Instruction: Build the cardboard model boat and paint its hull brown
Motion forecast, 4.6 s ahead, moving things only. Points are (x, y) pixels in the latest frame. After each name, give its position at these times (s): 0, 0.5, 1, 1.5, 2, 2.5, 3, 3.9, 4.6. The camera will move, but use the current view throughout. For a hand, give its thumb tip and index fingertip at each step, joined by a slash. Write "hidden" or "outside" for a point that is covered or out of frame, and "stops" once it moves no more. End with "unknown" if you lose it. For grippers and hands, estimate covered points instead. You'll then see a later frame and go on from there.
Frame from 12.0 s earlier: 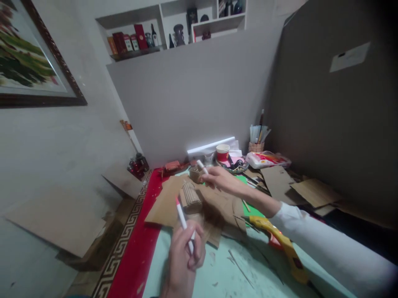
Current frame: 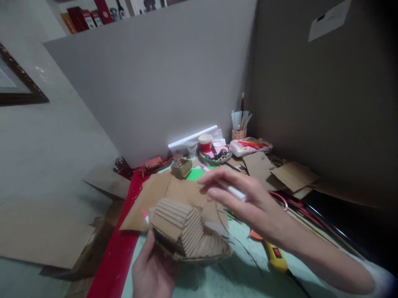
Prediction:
cardboard model boat: (185, 230) (181, 223) (175, 195) (176, 191) (180, 188) (169, 181) (170, 179) (161, 186) (161, 186)
white marker with purple tip: (228, 187) (206, 201) (193, 172) (195, 171) (199, 171) (184, 158) (189, 161) (195, 227) (197, 239)
white marker with pink tip: (146, 217) (153, 235) (136, 237) (147, 244) (156, 240) (152, 234) (148, 237) (150, 238) (153, 240)
left hand: (156, 231)/(162, 222) (166, 230)/(166, 228) (153, 229)/(159, 225) (169, 243)/(166, 232) (178, 230)/(170, 225) (161, 227)/(175, 227) (159, 227)/(166, 236) (159, 230)/(166, 240) (165, 233)/(168, 248)
right hand: (209, 189)/(202, 186) (194, 237)/(189, 203) (182, 198)/(183, 182) (184, 194)/(183, 182) (188, 189)/(187, 179) (173, 181)/(173, 172) (177, 181)/(175, 169) (201, 225)/(186, 234) (190, 237)/(176, 252)

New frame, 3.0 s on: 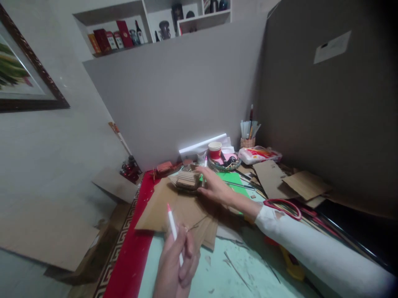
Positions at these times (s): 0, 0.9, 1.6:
white marker with purple tip: (205, 166) (225, 221) (225, 233)
left hand: (185, 223)/(189, 234) (185, 226)/(191, 237) (189, 230)/(190, 245)
right hand: (194, 184)/(192, 173) (230, 219)/(217, 227) (218, 231)/(208, 243)

